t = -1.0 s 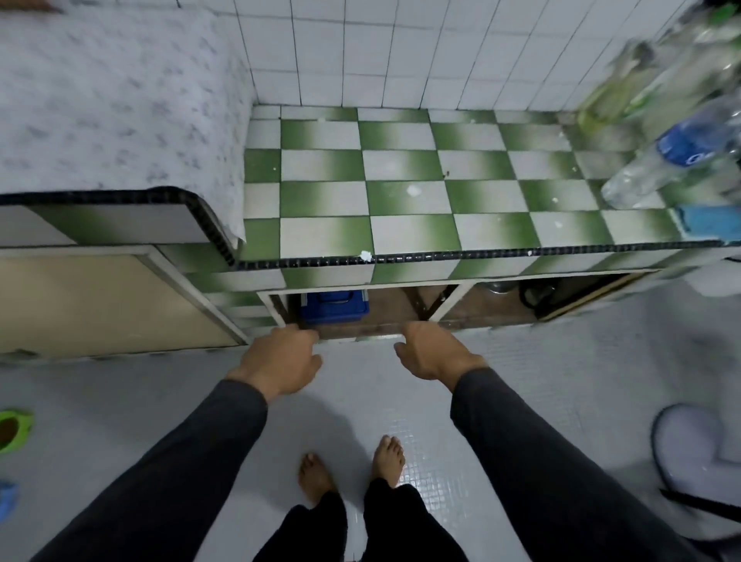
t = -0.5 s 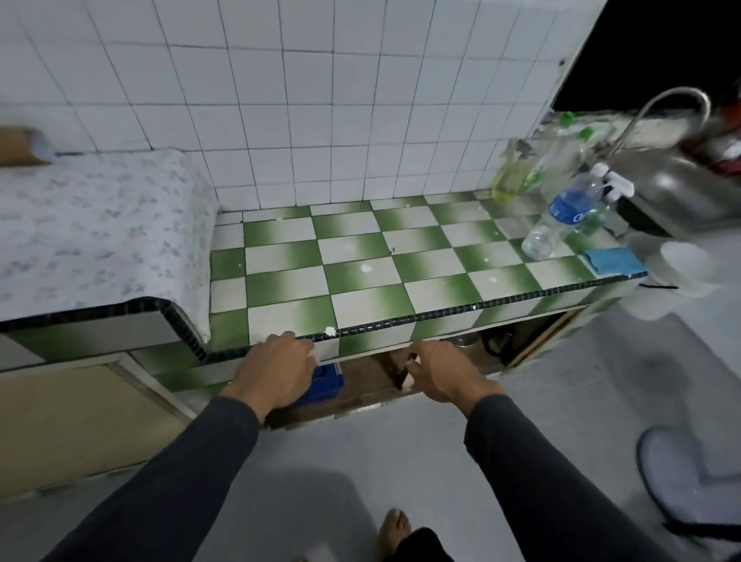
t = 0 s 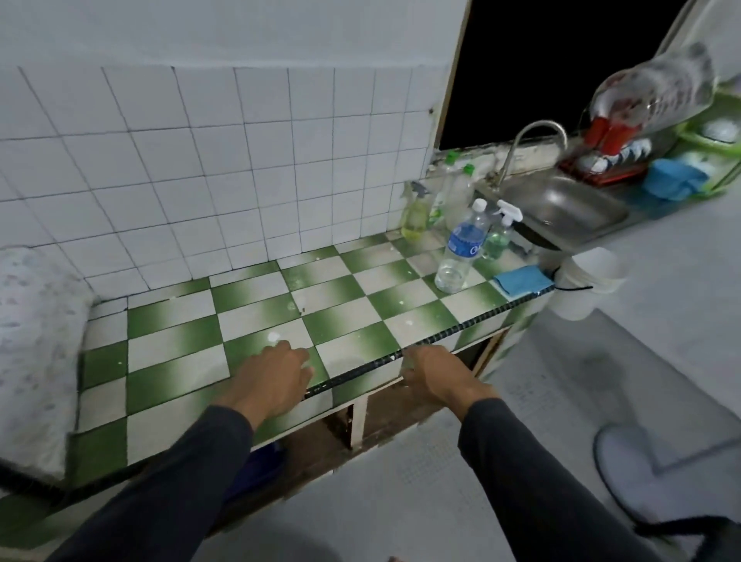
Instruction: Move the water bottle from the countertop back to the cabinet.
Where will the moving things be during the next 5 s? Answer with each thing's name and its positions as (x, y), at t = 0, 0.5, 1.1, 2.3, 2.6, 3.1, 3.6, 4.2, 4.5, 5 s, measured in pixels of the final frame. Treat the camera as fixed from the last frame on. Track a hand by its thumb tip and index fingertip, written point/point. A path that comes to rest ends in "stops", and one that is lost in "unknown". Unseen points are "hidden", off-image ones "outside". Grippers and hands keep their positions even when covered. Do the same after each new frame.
clear water bottle with blue label: (463, 246) (463, 246) (463, 246) (464, 241) (462, 246) (463, 242) (463, 238) (457, 251) (459, 266) (469, 333)
left hand: (311, 363)/(307, 354) (425, 303)/(417, 299) (445, 265)/(438, 259) (469, 263)/(448, 242) (465, 271)/(452, 248) (467, 267)/(460, 244) (469, 265)/(461, 245) (463, 280)/(453, 258) (468, 300)/(454, 276) (492, 366)/(461, 335)
right hand: (408, 371)/(411, 368) (498, 319)/(495, 318) (494, 270)/(497, 269) (462, 219)/(472, 204) (462, 221)/(464, 209) (462, 220)/(465, 211) (462, 211)/(465, 206) (454, 220)/(458, 215) (457, 239)/(459, 231) (467, 305)/(465, 293)

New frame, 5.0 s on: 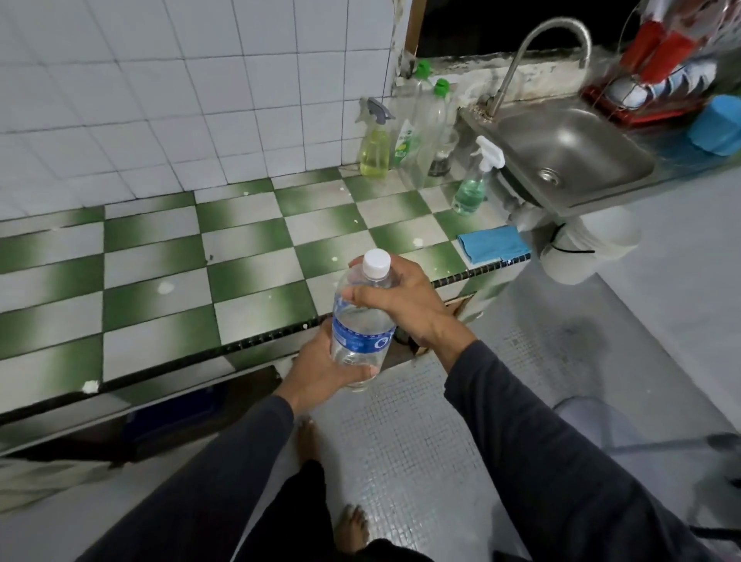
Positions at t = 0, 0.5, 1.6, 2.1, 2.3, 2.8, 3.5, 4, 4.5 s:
clear water bottle with blue label: (364, 322) (257, 421) (192, 448) (228, 433) (229, 429) (232, 411) (232, 386) (232, 377) (233, 376)
left hand: (384, 369)/(363, 320) (297, 462)/(277, 395) (233, 474)/(217, 435) (252, 455)/(239, 428) (252, 446)/(237, 422) (252, 427)/(240, 405) (253, 395)/(237, 377) (251, 386)/(235, 369) (250, 388)/(236, 369)
right hand: (344, 293)/(353, 273) (228, 394)/(244, 362) (172, 443)/(181, 419) (214, 433)/(220, 415) (218, 428)/(223, 412) (221, 407)/(224, 394) (219, 381)/(220, 375) (218, 372)/(224, 361) (218, 373)/(223, 361)

